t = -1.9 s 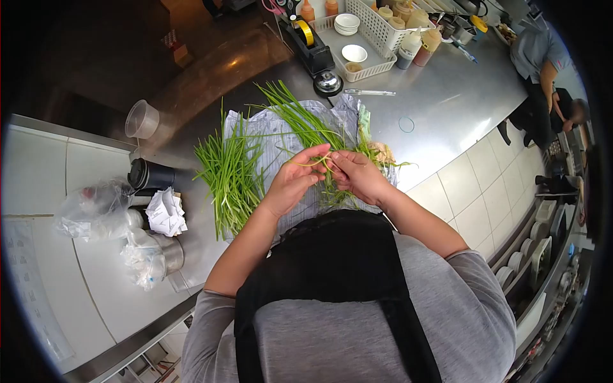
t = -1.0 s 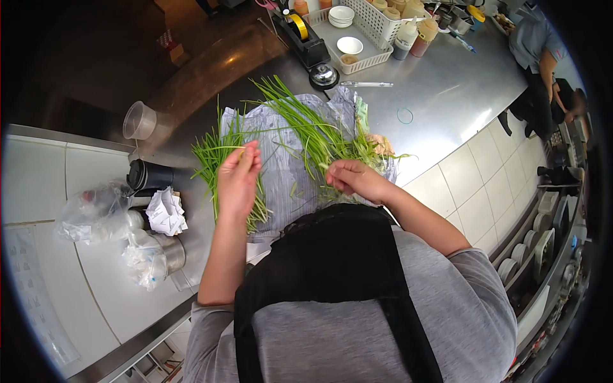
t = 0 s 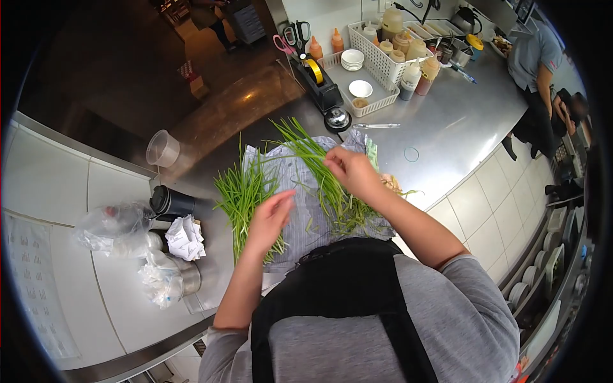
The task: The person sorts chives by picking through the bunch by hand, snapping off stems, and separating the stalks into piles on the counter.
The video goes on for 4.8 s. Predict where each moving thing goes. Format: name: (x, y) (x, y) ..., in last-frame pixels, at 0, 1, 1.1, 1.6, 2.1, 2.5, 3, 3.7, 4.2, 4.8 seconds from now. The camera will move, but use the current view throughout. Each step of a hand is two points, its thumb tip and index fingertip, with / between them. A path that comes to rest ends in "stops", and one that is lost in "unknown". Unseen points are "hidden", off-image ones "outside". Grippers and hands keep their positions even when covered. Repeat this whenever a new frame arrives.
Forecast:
green chive stalk: (305, 156) (291, 161) (289, 152) (315, 181) hidden hidden hidden hidden hidden hidden
green chive stalk: hidden hidden hidden hidden hidden (309, 147) (333, 174) (334, 171) (340, 171) (279, 167)
left hand: (289, 201)/(293, 199) (290, 159)/(314, 152) (290, 163)/(313, 155) (307, 194)/(323, 187) (240, 209)/(230, 194) (300, 198)/(298, 186) (338, 183)/(335, 178) (340, 187)/(334, 173) (346, 202)/(343, 185) (282, 167)/(288, 164)
right hand: (329, 164)/(331, 160) (365, 187)/(363, 197) (361, 191)/(357, 187) (344, 156)/(338, 147) (334, 180)/(341, 176) (327, 177)/(332, 176) (335, 178)/(334, 171) (343, 171)/(339, 166) (351, 174)/(345, 170) (331, 222)/(326, 225)

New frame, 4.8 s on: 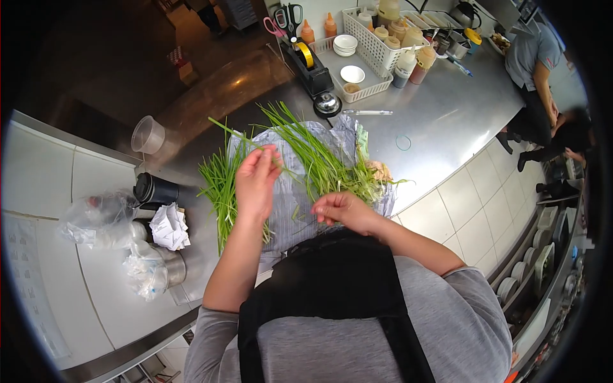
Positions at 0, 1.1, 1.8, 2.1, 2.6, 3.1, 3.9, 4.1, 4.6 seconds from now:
green chive stalk: hidden (311, 188) (292, 202) (287, 187) (305, 185) (291, 172) hidden hidden hidden
green chive stalk: hidden hidden hidden hidden hidden hidden (302, 174) (293, 153) (294, 152)
left hand: (267, 152)/(273, 148) (308, 192)/(313, 183) (283, 196)/(292, 192) (276, 189)/(285, 186) (300, 182)/(306, 180) (289, 176)/(295, 175) (301, 170)/(298, 172) (297, 157)/(296, 159) (299, 158)/(301, 156)
right hand: (318, 210)/(313, 213) (314, 191)/(312, 185) (300, 210)/(297, 211) (329, 196)/(324, 195) (324, 173)/(310, 160) (353, 166)/(351, 161) (329, 192)/(326, 186) (314, 188)/(311, 186) (325, 186)/(319, 186)

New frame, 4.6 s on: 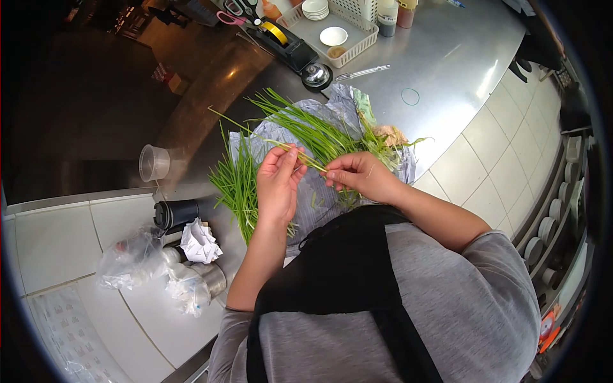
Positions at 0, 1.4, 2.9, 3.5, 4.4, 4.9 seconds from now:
green chive stalk: (285, 146) (296, 150) (277, 154) (276, 153) (296, 163) hidden
left hand: (292, 152)/(294, 149) (314, 160)/(310, 143) (282, 155)/(277, 139) (281, 154)/(276, 138) (311, 177)/(309, 160) (315, 221)/(322, 203)
right hand: (329, 174)/(323, 175) (339, 162)/(342, 149) (328, 172)/(332, 165) (323, 162)/(326, 152) (347, 151)/(342, 144) (349, 155)/(335, 147)

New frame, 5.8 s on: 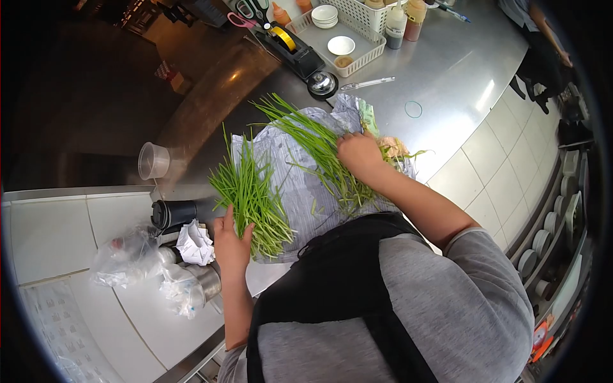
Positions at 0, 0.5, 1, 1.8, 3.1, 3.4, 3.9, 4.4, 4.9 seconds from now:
green chive stalk: hidden (303, 147) (293, 115) (327, 136) hidden hidden hidden hidden hidden
green chive stalk: hidden hidden hidden hidden hidden hidden (330, 152) (322, 146) (315, 140)
left hand: (248, 227)/(231, 207) (324, 159)/(328, 153) (318, 144)/(320, 138) (306, 154)/(311, 154) (251, 225)/(236, 211) (264, 215)/(252, 199) (322, 154)/(329, 148) (328, 183)/(329, 177) (317, 177)/(319, 172)
right hand: (344, 150)/(346, 146) (332, 163)/(334, 161) (341, 178)/(339, 175) (360, 159)/(357, 151) (335, 167)/(338, 162) (329, 155)/(333, 151) (342, 155)/(340, 155) (337, 162)/(337, 157) (328, 153)/(333, 154)

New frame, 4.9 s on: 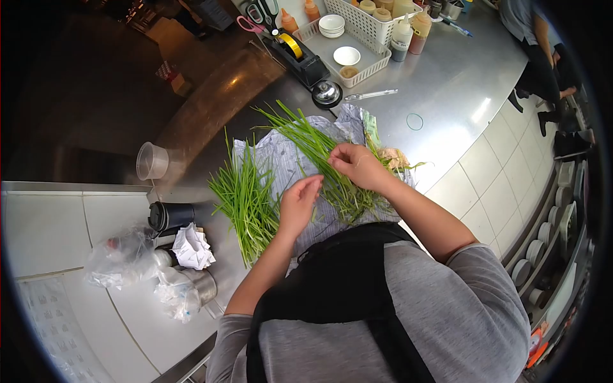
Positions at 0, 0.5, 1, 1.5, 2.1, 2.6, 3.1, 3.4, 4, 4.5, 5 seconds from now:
green chive stalk: (320, 148) (322, 156) (303, 157) (303, 172) hidden hidden hidden hidden hidden hidden hidden
green chive stalk: hidden hidden hidden hidden hidden (314, 137) (317, 167) (273, 150) (276, 156) (282, 159) (271, 178)
left hand: (320, 185)/(322, 180) (322, 158)/(323, 152) (313, 165)/(324, 159) (302, 192)/(303, 170) (247, 227)/(236, 211) (312, 200)/(310, 187) (317, 168)/(319, 162) (277, 160)/(281, 154) (278, 164)/(282, 159) (285, 167)/(290, 163) (273, 180)/(277, 176)
right hand: (333, 162)/(337, 163) (343, 183)/(338, 182) (361, 166)/(356, 167) (346, 166)/(340, 160) (332, 150)/(332, 148) (336, 154)/(334, 148) (329, 181)/(326, 173) (334, 188)/(329, 182) (323, 182)/(322, 179) (327, 167)/(315, 172) (335, 178)/(337, 179)

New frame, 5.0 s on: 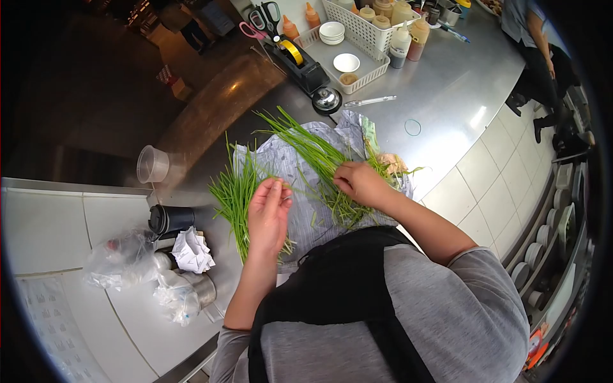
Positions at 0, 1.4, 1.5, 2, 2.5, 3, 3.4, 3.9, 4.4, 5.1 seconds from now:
green chive stalk: hidden (319, 150) (318, 155) (298, 161) (281, 162) (273, 165) (244, 198) hidden hidden hidden
green chive stalk: hidden hidden hidden hidden hidden hidden hidden hidden (275, 138) (258, 154)
left hand: (274, 184)/(278, 180) (326, 166)/(322, 157) (331, 169)/(326, 160) (291, 156)/(296, 152) (269, 159)/(275, 152) (267, 165)/(272, 156) (241, 194)/(240, 185) (293, 202)/(281, 182) (302, 155)/(304, 150) (257, 156)/(262, 149)
right hand: (335, 183)/(337, 183) (332, 168)/(332, 164) (330, 169)/(330, 166) (342, 158)/(337, 160) (357, 158)/(354, 141) (323, 183)/(317, 180) (349, 150)/(345, 146) (328, 152)/(331, 147) (321, 173)/(323, 167) (336, 185)/(337, 181)

